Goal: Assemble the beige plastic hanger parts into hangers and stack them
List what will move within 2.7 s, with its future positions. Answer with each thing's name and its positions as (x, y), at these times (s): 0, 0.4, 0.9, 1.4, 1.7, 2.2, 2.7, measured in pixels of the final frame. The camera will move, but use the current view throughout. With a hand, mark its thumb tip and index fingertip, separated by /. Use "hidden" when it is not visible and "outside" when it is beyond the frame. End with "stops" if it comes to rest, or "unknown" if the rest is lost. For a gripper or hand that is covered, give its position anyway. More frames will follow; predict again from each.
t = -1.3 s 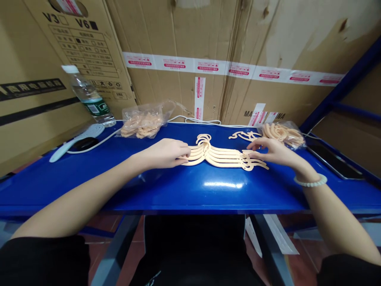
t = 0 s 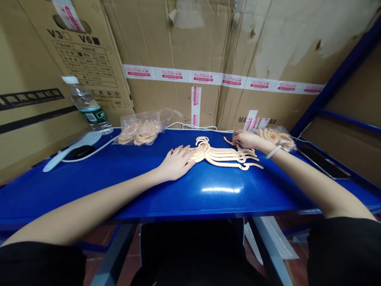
bunch of beige hanger end pieces: (237, 143) (242, 144) (243, 144) (241, 143) (242, 143) (234, 140) (229, 137)
right hand: (239, 143)/(235, 146) (241, 141)/(247, 140) (242, 144)/(242, 140) (246, 141)/(242, 143) (241, 143)/(248, 144) (239, 142)/(233, 139) (236, 135)/(227, 131)

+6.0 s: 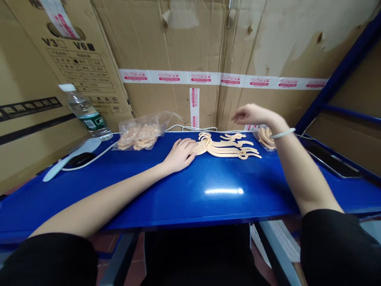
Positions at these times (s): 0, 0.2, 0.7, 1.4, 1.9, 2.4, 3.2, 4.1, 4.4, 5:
beige plastic hanger body: (207, 149) (207, 149) (207, 149) (207, 149) (207, 149) (207, 146) (214, 147) (217, 151) (217, 153) (215, 147)
beige hanger end piece: (233, 137) (233, 137) (231, 133) (183, 137) (172, 129) (160, 139) (164, 147) (167, 147) (166, 146) (163, 146)
left hand: (195, 153)/(198, 145) (194, 154)/(198, 148) (177, 137)/(180, 132) (197, 139)/(194, 141) (179, 127)/(179, 131) (177, 146)/(173, 141) (182, 154)/(178, 154) (181, 154)/(175, 154) (180, 154)/(175, 154) (182, 152)/(172, 152)
right hand: (235, 116)/(234, 116) (236, 139)/(234, 137) (237, 131)/(235, 131) (192, 146)/(192, 140) (214, 172)/(209, 151) (221, 161)/(216, 149) (228, 155)/(228, 155) (227, 155)/(227, 154) stops

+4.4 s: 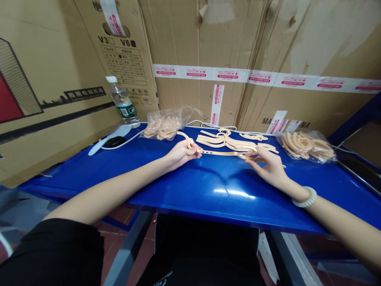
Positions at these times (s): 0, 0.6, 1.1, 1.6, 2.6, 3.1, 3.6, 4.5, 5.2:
beige plastic hanger body: (238, 153) (236, 148) (236, 145) (228, 159) (227, 153) stops
beige hanger end piece: (188, 140) (186, 139) (195, 153) (188, 158) (191, 154) stops
left hand: (200, 149)/(195, 148) (202, 148)/(192, 147) (213, 179)/(214, 179) (214, 186)/(217, 181) (182, 149)/(182, 145) (181, 152)/(178, 152) (181, 151)/(178, 150) (186, 146)/(180, 147) (177, 143)/(179, 145)
right hand: (246, 160)/(246, 158) (246, 160)/(245, 157) (246, 157)/(245, 156) (243, 167)/(240, 168) (274, 163)/(275, 161) (274, 162)/(284, 162) (273, 161)/(283, 161) (276, 157)/(284, 160) (274, 155)/(280, 159)

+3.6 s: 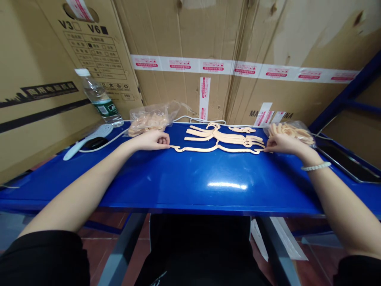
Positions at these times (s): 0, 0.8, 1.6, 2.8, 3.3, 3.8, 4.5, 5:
beige hanger end piece: hidden hidden (244, 129) (244, 129) (246, 122) (248, 114) (194, 150) (172, 135)
left hand: (170, 148)/(167, 147) (174, 142)/(169, 144) (166, 140)/(169, 142) (176, 144)/(176, 146) (177, 143)/(178, 145) (182, 144)/(183, 143) (204, 152)/(199, 157) (190, 138)/(183, 141)

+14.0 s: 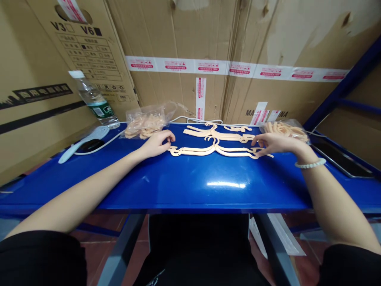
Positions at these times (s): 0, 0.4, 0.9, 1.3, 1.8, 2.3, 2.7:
left hand: (169, 143)/(173, 143) (167, 144)/(175, 145) (189, 165)/(188, 170) (194, 169)/(193, 174) (195, 168)/(195, 173) (194, 168)/(194, 172) (197, 170)/(209, 166)
right hand: (255, 155)/(254, 147) (254, 151)/(254, 147) (255, 132)/(250, 126) (251, 134)/(247, 132) (253, 133)/(247, 133) (261, 131)/(251, 129) (236, 136)/(226, 131)

